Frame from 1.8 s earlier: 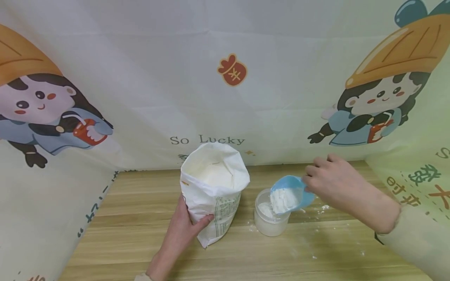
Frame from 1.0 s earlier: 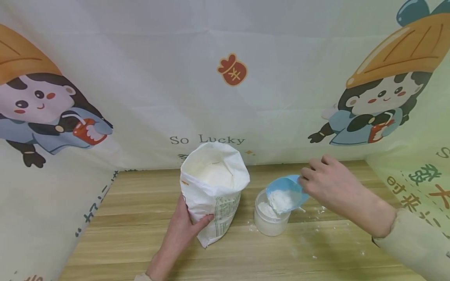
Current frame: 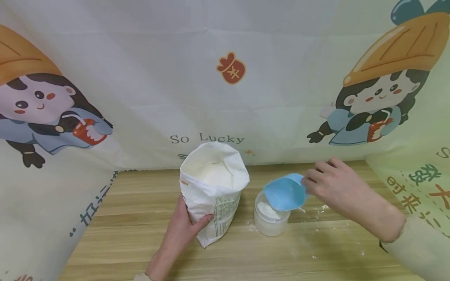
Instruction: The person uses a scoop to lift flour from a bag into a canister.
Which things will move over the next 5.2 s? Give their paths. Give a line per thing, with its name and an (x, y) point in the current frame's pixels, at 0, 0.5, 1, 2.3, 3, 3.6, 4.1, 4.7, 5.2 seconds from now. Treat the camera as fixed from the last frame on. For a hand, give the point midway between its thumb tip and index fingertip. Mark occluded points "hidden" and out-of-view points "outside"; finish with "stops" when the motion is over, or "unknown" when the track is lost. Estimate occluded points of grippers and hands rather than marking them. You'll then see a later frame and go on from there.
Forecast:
blue plastic scoop: (289, 192) (293, 192) (299, 181) (258, 162) (237, 169) (235, 172) (230, 173) (226, 173) (222, 174)
right hand: (298, 183) (301, 185) (310, 179) (272, 163) (252, 162) (247, 164) (245, 165) (239, 161) (233, 162)

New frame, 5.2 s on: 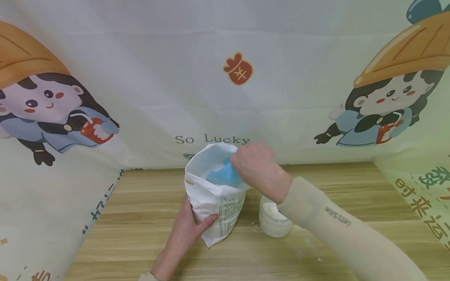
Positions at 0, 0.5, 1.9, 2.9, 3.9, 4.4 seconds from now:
blue plastic scoop: (227, 175) (226, 173) (225, 172) (235, 167) (264, 163) (285, 169)
right hand: (238, 164) (239, 164) (237, 172) (248, 169) (277, 170) (297, 176)

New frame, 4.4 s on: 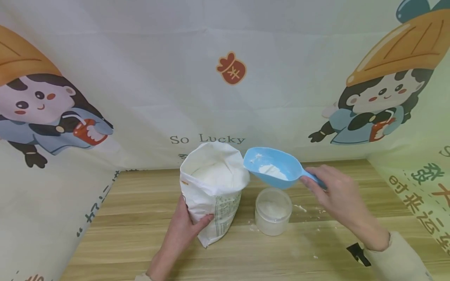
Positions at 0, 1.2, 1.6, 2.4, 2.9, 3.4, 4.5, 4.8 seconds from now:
blue plastic scoop: (279, 168) (306, 187) (305, 190) (299, 193) (296, 193) (292, 192) (295, 190) (299, 184)
right hand: (291, 175) (318, 183) (315, 184) (305, 185) (300, 186) (303, 181) (302, 184) (306, 180)

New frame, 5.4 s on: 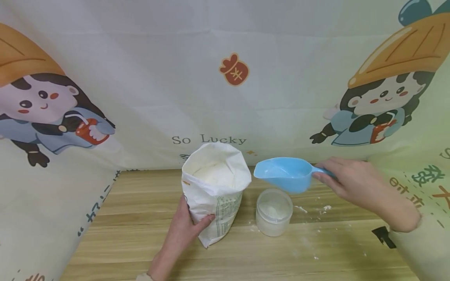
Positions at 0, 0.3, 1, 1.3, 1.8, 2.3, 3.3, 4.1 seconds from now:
blue plastic scoop: (291, 173) (283, 169) (255, 164) (248, 166) (242, 169) (237, 173) (228, 174) (222, 174)
right hand: (303, 171) (294, 167) (271, 162) (262, 163) (251, 163) (242, 157) (231, 164) (230, 172)

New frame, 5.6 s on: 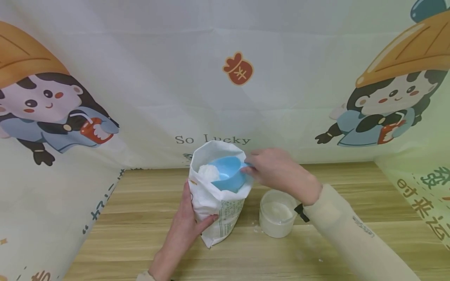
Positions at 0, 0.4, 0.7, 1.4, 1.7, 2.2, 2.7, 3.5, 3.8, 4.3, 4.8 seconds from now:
blue plastic scoop: (228, 173) (231, 171) (233, 168) (241, 166) (244, 165) (253, 164) (265, 167) (286, 176) (292, 180) (300, 184) (305, 187)
right hand: (242, 171) (243, 166) (247, 166) (256, 169) (259, 169) (268, 169) (279, 173) (297, 180) (305, 182) (311, 185) (315, 187)

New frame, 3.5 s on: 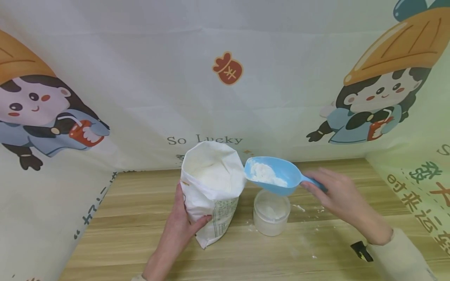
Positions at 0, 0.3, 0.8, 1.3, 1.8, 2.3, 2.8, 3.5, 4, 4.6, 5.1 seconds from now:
blue plastic scoop: (278, 175) (284, 179) (292, 182) (298, 185) (300, 190) (297, 192) (295, 193) (293, 193) (292, 194) (288, 194) (286, 193)
right hand: (289, 178) (297, 180) (303, 183) (307, 184) (310, 187) (306, 186) (304, 189) (297, 186) (295, 188) (296, 185) (297, 182)

